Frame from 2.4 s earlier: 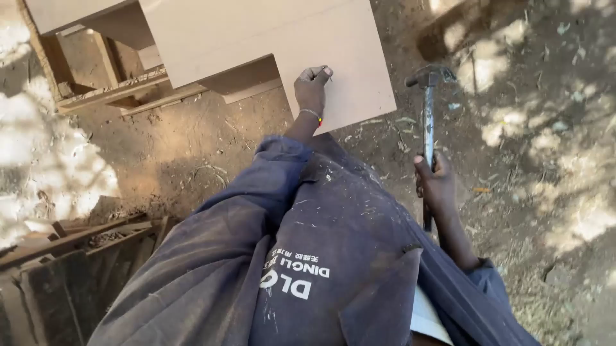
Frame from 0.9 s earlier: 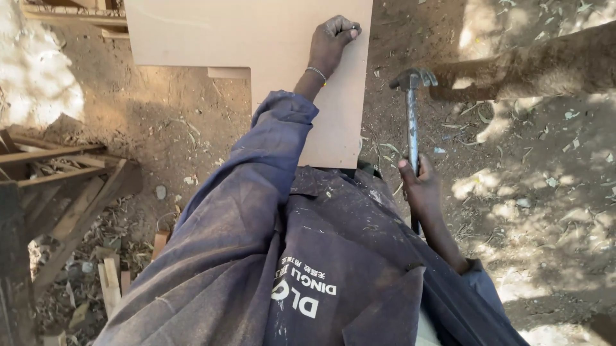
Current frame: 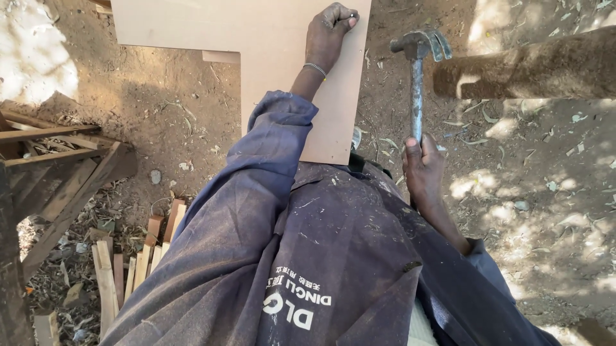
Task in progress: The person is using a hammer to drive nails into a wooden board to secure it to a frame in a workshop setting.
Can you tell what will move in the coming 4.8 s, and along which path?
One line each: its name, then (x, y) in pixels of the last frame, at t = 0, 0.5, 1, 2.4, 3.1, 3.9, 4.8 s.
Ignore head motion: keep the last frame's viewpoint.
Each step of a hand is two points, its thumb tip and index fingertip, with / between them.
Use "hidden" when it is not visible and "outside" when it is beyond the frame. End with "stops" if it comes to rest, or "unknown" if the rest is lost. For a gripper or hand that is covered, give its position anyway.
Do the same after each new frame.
claw hammer with metal handle: (417, 108) (413, 107) (412, 112) (429, 126) (435, 121) (421, 116) (411, 112)
small steel nail: (351, 16) (351, 18) (356, 17) (368, 14) (365, 23) (359, 26) (354, 26)
left hand: (353, 20)/(355, 24) (353, 22)/(355, 22) (351, 22)/(354, 21) (346, 18)/(342, 22) (347, 25)/(347, 27) (347, 29)/(346, 32) (347, 30)/(345, 34)
right hand: (411, 138)/(408, 150) (407, 138)/(405, 149) (405, 143)/(402, 157) (419, 153)/(412, 164) (424, 148)/(418, 160) (414, 144)/(409, 156) (407, 144)/(404, 153)

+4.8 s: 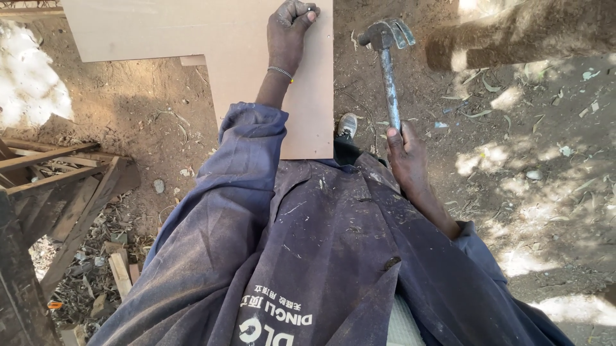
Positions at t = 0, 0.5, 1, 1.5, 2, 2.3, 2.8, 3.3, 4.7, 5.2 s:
claw hammer with metal handle: (392, 94) (379, 80) (365, 64) (363, 67) (358, 65) (381, 58) (358, 70) (342, 70) (360, 48) (349, 73)
small steel nail: (310, 9) (309, 12) (307, 18) (306, 25) (307, 35) (307, 41) hidden hidden hidden hidden
left hand: (313, 13)/(312, 17) (314, 16)/(318, 17) (317, 20)/(316, 25) (317, 21)/(317, 28) (273, 55)/(278, 46) (273, 98)/(277, 90) (279, 81)/(282, 74) (265, 71)/(272, 68) (292, 22)/(296, 23) (289, 25)/(296, 25)
right hand: (390, 129)/(390, 138) (381, 117)/(381, 122) (370, 91)/(375, 97) (370, 96)/(373, 105) (365, 89)/(372, 108) (360, 95)/(371, 90) (351, 105)/(362, 115) (335, 100)/(348, 111) (352, 82)/(358, 102) (347, 97)/(354, 116)

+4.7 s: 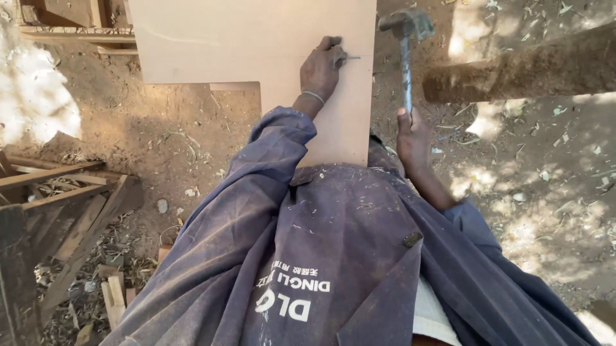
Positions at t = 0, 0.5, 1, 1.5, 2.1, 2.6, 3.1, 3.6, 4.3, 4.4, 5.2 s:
claw hammer with metal handle: (407, 82) (388, 101) (400, 73) (371, 72) (368, 95) (331, 92) (315, 70) (309, 71) (322, 83) (316, 83) (332, 64)
long steel nail: (351, 58) (351, 60) (373, 118) hidden hidden hidden hidden hidden hidden hidden hidden
small steel nail: hidden hidden hidden hidden (274, 48) (274, 52) (276, 54) (275, 56) (271, 63) stops
left hand: (338, 59)/(342, 59) (334, 61)/(341, 62) (371, 120)/(372, 119) (324, 81)/(329, 78) (276, 52)/(279, 50) (276, 57)/(281, 54) (277, 58)/(283, 55) (276, 60)/(280, 59) (231, 81)/(246, 93) (243, 73)/(259, 88) (251, 65)/(278, 64)
right hand: (402, 108)/(400, 125) (387, 121)/(390, 138) (380, 109)/(384, 114) (369, 112)/(370, 114) (364, 127)/(376, 135) (337, 121)/(350, 130) (321, 103)/(330, 109) (317, 108)/(328, 108) (329, 105)/(338, 110) (322, 101)/(336, 114) (327, 103)/(333, 103)

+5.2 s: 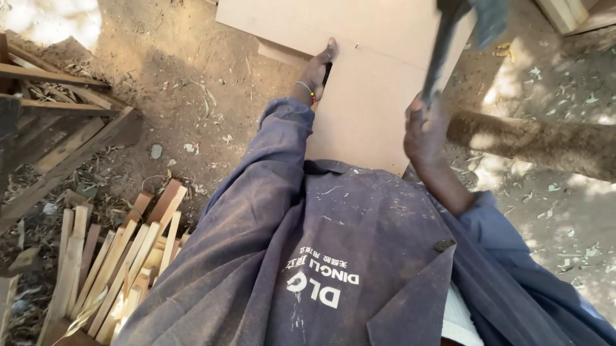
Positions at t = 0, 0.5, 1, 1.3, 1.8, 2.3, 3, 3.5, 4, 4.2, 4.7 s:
claw hammer with metal handle: (435, 67) (414, 75) (403, 81) (417, 85) (417, 75) (420, 79) (395, 121) (356, 107) (264, 66) (261, 63) (246, 65)
small steel nail: hidden hidden hidden hidden hidden (389, 125) (302, 80) (244, 51) outside outside hidden
left hand: (331, 38)/(352, 48) (332, 39)/(347, 43) (333, 39)/(345, 41) (328, 62)/(333, 64) (416, 95)/(417, 104) (390, 127)/(385, 131) (371, 110)/(365, 116) (246, 47)/(246, 47) outside outside outside
right hand: (418, 103)/(412, 105) (406, 105)/(406, 111) (403, 108)/(405, 124) (402, 120)/(410, 128) (402, 117)/(407, 118) (403, 120)/(410, 120) (380, 147)/(382, 154) (347, 127)/(350, 140) (252, 90)/(251, 108) (248, 87)/(245, 99) (232, 86)/(231, 98)

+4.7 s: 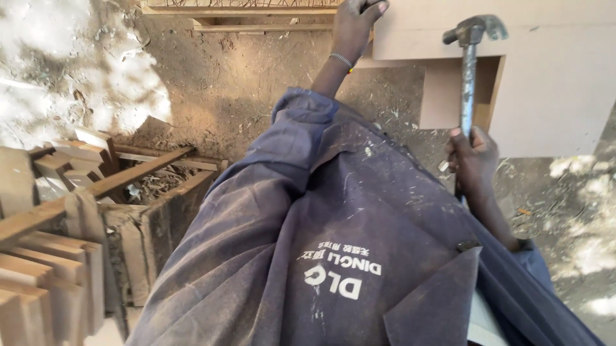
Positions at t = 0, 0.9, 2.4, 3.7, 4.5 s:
claw hammer with metal handle: (467, 104) (431, 115) (414, 100) (434, 88) (434, 62)
left hand: (385, 5)/(363, 18) (396, 28)/(389, 18) (386, 21)/(382, 9) (393, 67)/(372, 28) (395, 66)/(378, 26)
right hand: (454, 129)/(452, 139) (412, 135)/(405, 146) (402, 124)/(393, 138) (424, 110)/(417, 128) (424, 91)/(418, 107)

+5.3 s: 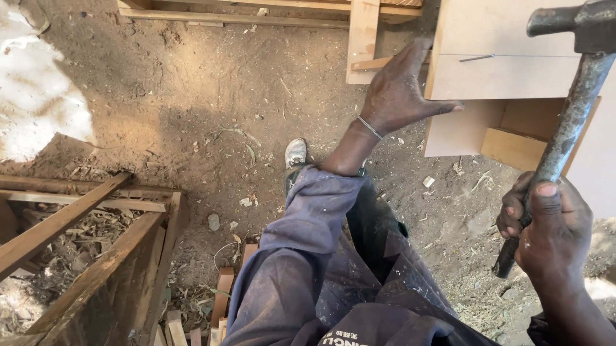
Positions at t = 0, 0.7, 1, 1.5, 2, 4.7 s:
claw hammer with metal handle: (563, 135) (561, 145) (517, 149) (583, 178) (547, 132) outside
left hand: (460, 110)/(427, 39) (462, 106)/(434, 53) (463, 104)/(438, 50) (457, 112)/(426, 35) (377, 139)/(380, 137) (478, 52)/(464, 52)
right hand: (545, 182)/(514, 192) (550, 192)/(519, 196) (512, 179)/(498, 206) (546, 190)/(543, 202) (494, 179)/(500, 190) (593, 224)/(569, 208)

